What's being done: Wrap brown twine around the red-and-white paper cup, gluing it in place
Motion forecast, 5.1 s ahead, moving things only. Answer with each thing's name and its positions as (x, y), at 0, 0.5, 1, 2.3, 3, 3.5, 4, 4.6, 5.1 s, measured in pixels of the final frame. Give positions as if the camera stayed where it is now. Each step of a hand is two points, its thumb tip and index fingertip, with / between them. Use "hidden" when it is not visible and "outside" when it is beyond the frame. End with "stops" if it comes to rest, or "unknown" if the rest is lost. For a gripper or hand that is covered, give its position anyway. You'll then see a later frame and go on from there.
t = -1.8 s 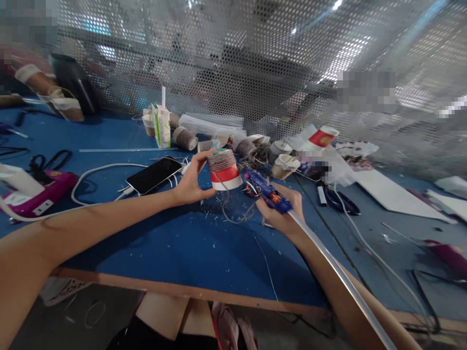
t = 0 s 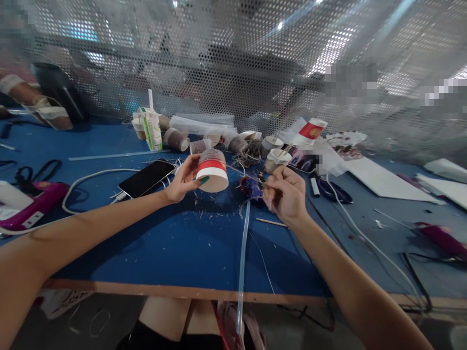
red-and-white paper cup partly wrapped in twine: (212, 170) (208, 169) (214, 181) (220, 184) (220, 182) (219, 185) (217, 179) (218, 182) (222, 193)
strand of brown twine: (244, 173) (240, 168) (232, 187) (237, 193) (242, 184) (231, 191) (239, 189) (237, 186) (236, 193)
left hand: (201, 185)/(205, 157) (202, 187)/(203, 152) (207, 198)/(212, 163) (210, 199)/(215, 166) (210, 199)/(213, 167) (209, 197)/(219, 168) (210, 194)/(216, 163) (210, 194)/(219, 165) (214, 211)/(218, 174)
right hand: (266, 180)/(282, 182) (267, 172)/(272, 173) (244, 194)/(241, 209) (240, 204)/(241, 215) (278, 172)/(273, 195) (229, 217)/(226, 214) (254, 203)/(242, 204) (258, 200)/(240, 190) (224, 212)/(240, 172)

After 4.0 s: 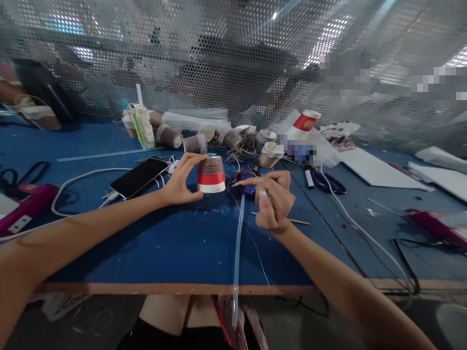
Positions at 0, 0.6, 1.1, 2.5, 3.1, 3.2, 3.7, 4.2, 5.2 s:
red-and-white paper cup partly wrapped in twine: (211, 174) (212, 177) (216, 189) (203, 160) (195, 153) (200, 156) (170, 142) (200, 157) (207, 164)
blue hot glue gun with long glue stick: (247, 187) (247, 187) (247, 187) (247, 187) (247, 187) (247, 187) (248, 184) (245, 173) (236, 190)
strand of brown twine: (233, 184) (230, 181) (230, 188) (223, 179) (215, 181) (214, 188) (204, 170) (206, 190) (212, 203)
left hand: (205, 190)/(209, 158) (205, 190)/(213, 160) (209, 207)/(211, 169) (204, 173)/(190, 145) (199, 176)/(176, 140) (201, 179)/(179, 141) (169, 150)/(159, 139) (201, 178)/(185, 143) (201, 178)/(201, 149)
right hand: (248, 197)/(236, 198) (252, 194)/(234, 184) (219, 208)/(233, 166) (226, 197)/(232, 179) (252, 173)/(263, 172) (255, 181)/(262, 178) (252, 192)/(255, 179) (248, 187)/(250, 176) (231, 196)/(233, 199)

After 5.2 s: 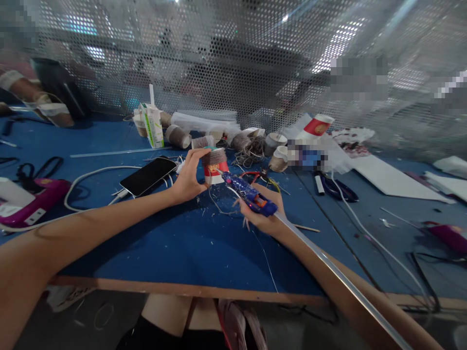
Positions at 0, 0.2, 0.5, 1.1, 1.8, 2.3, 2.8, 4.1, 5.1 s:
red-and-white paper cup partly wrapped in twine: (215, 166) (216, 168) (217, 170) (218, 170) (217, 166) (218, 164) (213, 161) (211, 167) (218, 178)
blue hot glue gun with long glue stick: (250, 194) (248, 194) (245, 194) (247, 195) (257, 192) (255, 183) (255, 191) stops
strand of brown twine: (219, 205) (219, 205) (220, 207) (220, 208) (221, 205) (227, 197) (227, 193) (246, 172) (234, 180)
left hand: (208, 179)/(210, 151) (209, 180)/(215, 154) (211, 181)/(216, 155) (211, 180)/(217, 155) (208, 179)/(208, 151) (216, 184)/(204, 150) (213, 186)/(195, 146) (207, 178)/(206, 148) (213, 192)/(222, 162)
right hand: (240, 200)/(242, 202) (240, 199)/(242, 203) (238, 200)/(243, 204) (239, 202)/(247, 205) (250, 198)/(260, 203) (256, 192)/(262, 189) (245, 200)/(250, 182) (274, 176)/(275, 175) (254, 194)/(251, 193)

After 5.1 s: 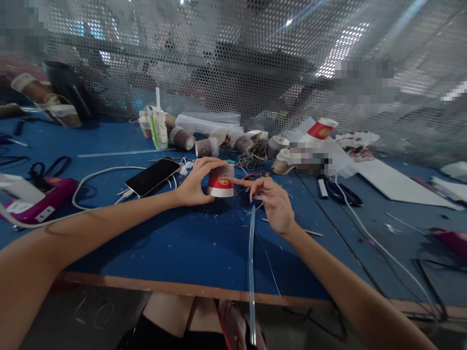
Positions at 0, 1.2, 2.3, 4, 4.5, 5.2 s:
strand of brown twine: (238, 183) (245, 173) (246, 183) (255, 191) (245, 190) (238, 182)
left hand: (216, 193)/(226, 165) (218, 196)/(226, 164) (221, 200)/(225, 159) (223, 199)/(228, 163) (212, 187)/(220, 157) (213, 190)/(224, 162)
right hand: (257, 197)/(254, 196) (270, 190)/(270, 188) (265, 197)/(259, 193) (353, 141)/(332, 148) (268, 183)/(253, 184) (249, 188)/(237, 193)

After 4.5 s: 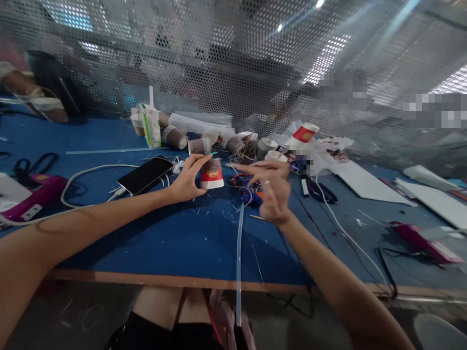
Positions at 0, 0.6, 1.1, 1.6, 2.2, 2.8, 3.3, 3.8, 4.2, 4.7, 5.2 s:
red-and-white paper cup partly wrapped in twine: (212, 174) (213, 177) (214, 176) (214, 176) (214, 176) (215, 178) (219, 176) (221, 179) (215, 174) (220, 187) (222, 183)
strand of brown twine: (235, 189) (228, 181) (228, 184) (230, 182) (232, 179) (225, 183) (233, 183) (238, 182) (241, 188) (239, 199) hidden
left hand: (204, 185)/(212, 157) (205, 189)/(216, 162) (207, 189)/(216, 162) (206, 189)/(216, 162) (210, 191)/(216, 159) (214, 192)/(218, 161) (212, 190)/(217, 157) (213, 195)/(214, 163) (211, 196)/(206, 160) (212, 206)/(215, 166) (215, 198)/(218, 161)
right hand: (255, 182)/(242, 183) (238, 187)/(228, 191) (235, 192)/(224, 194) unknown

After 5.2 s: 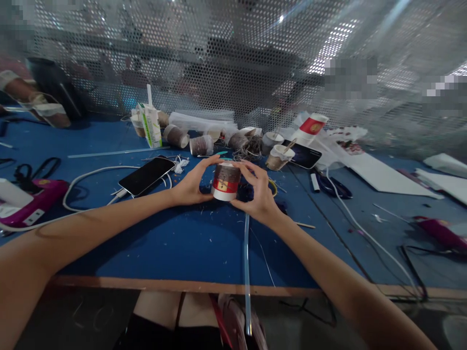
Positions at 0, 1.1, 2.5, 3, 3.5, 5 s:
red-and-white paper cup partly wrapped in twine: (226, 181) (215, 157) (217, 171) (218, 170) (218, 167) (217, 159)
blue hot glue gun with long glue stick: (250, 193) (253, 188) (250, 189) (252, 189) (260, 186) (246, 184)
strand of brown twine: hidden (233, 171) (220, 196) (221, 196) (220, 196) (228, 182)
left hand: (219, 196)/(221, 158) (213, 179)/(199, 145) (212, 185)/(216, 155) (212, 184)/(216, 155) (210, 181)/(211, 152) (215, 180)/(203, 149)
right hand: (231, 196)/(237, 161) (257, 206)/(262, 193) (244, 194)/(253, 201) (246, 195)/(253, 200) (252, 192)/(257, 197) (236, 185)/(250, 183)

